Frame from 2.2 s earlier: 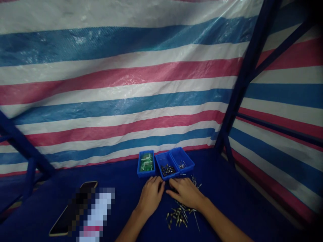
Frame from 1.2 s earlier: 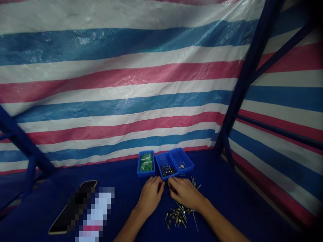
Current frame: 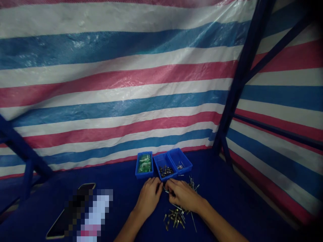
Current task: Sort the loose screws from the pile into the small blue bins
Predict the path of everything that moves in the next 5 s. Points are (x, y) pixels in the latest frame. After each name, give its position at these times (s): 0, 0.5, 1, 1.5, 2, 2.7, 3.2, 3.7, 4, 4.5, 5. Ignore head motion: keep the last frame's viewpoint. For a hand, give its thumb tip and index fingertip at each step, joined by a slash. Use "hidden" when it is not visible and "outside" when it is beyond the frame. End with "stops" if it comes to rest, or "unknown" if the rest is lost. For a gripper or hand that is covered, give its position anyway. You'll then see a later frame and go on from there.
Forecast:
thin silver screw: (167, 191) (166, 191) (166, 189) (166, 189) (166, 187) (167, 187) (168, 186) (170, 184) (169, 180) (168, 181) (167, 183)
right hand: (173, 194)/(167, 191) (173, 194)/(169, 193) (172, 193)/(168, 191) (171, 191)/(169, 191) (171, 189)/(167, 189) (170, 189)/(166, 189) (168, 187)/(165, 188) (169, 185)/(169, 186) (169, 180)/(168, 180) (169, 180)/(170, 182) (166, 185)/(168, 186)

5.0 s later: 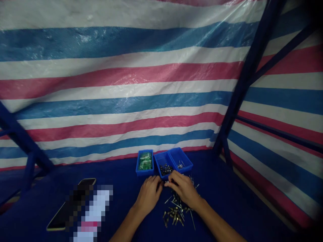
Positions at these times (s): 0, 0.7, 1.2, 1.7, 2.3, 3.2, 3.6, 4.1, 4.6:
thin silver screw: (168, 182) (168, 176) (170, 173) (172, 169) (176, 168) (183, 165) hidden hidden hidden
right hand: (167, 184)/(169, 184) (173, 178)/(165, 176) (174, 175)/(171, 176) (176, 172)/(170, 170) (177, 169)/(173, 168) (185, 165)/(183, 163) (182, 166)/(182, 162) (182, 166)/(180, 167) (182, 167)/(180, 169)

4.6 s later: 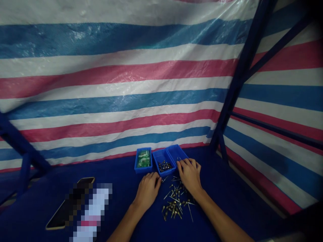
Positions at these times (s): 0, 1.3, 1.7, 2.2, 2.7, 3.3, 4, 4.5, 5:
thin silver screw: (164, 179) hidden (168, 179) (169, 166) (170, 165) (172, 167) (172, 168) (173, 162) (175, 163)
right hand: (179, 163)/(178, 165) (167, 183)/(165, 183) (168, 181)/(168, 181) (172, 169)/(169, 164) (176, 169)/(169, 165) (174, 166)/(172, 168) (173, 168)/(173, 170) (176, 165)/(171, 163) (177, 163)/(176, 166)

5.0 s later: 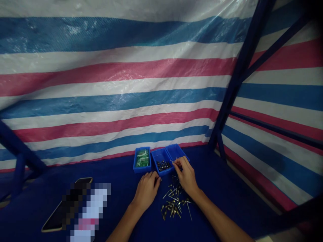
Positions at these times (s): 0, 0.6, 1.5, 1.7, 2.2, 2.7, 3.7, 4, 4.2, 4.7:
thin silver screw: hidden hidden hidden hidden hidden hidden (160, 180) (162, 168) (164, 165) (170, 166)
right hand: (175, 162)/(174, 165) (176, 162)/(176, 165) (181, 161)/(178, 160) (179, 162)/(177, 160) (162, 184)/(163, 181) (159, 197)/(163, 187) (162, 183)/(162, 184) (171, 174)/(161, 168) (174, 172)/(163, 166) (173, 166)/(170, 167)

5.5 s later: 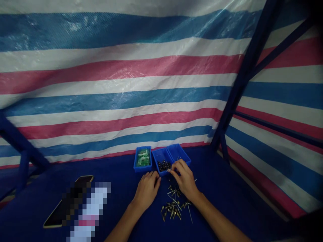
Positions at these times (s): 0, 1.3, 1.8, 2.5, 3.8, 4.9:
thin silver screw: (170, 170) (169, 168) (177, 159) (179, 158) hidden hidden
right hand: (171, 169)/(172, 171) (171, 168)/(170, 169) (179, 162)/(176, 161) (179, 162)/(177, 159) (177, 164)/(177, 170) (168, 175)/(167, 177)

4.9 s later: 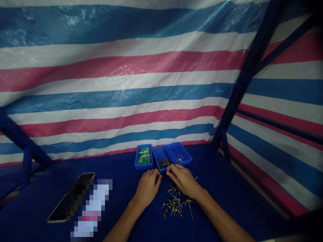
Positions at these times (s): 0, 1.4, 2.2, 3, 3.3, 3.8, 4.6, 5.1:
thin silver screw: (168, 171) (173, 163) (177, 161) (180, 157) (181, 153) (182, 152) (183, 151) (183, 156)
right hand: (169, 173)/(168, 175) (175, 163)/(175, 164) (177, 162)/(178, 164) (183, 159)/(179, 153) (183, 156)/(179, 153) (184, 156)/(181, 153) (187, 156)/(184, 153) (184, 158)/(183, 158)

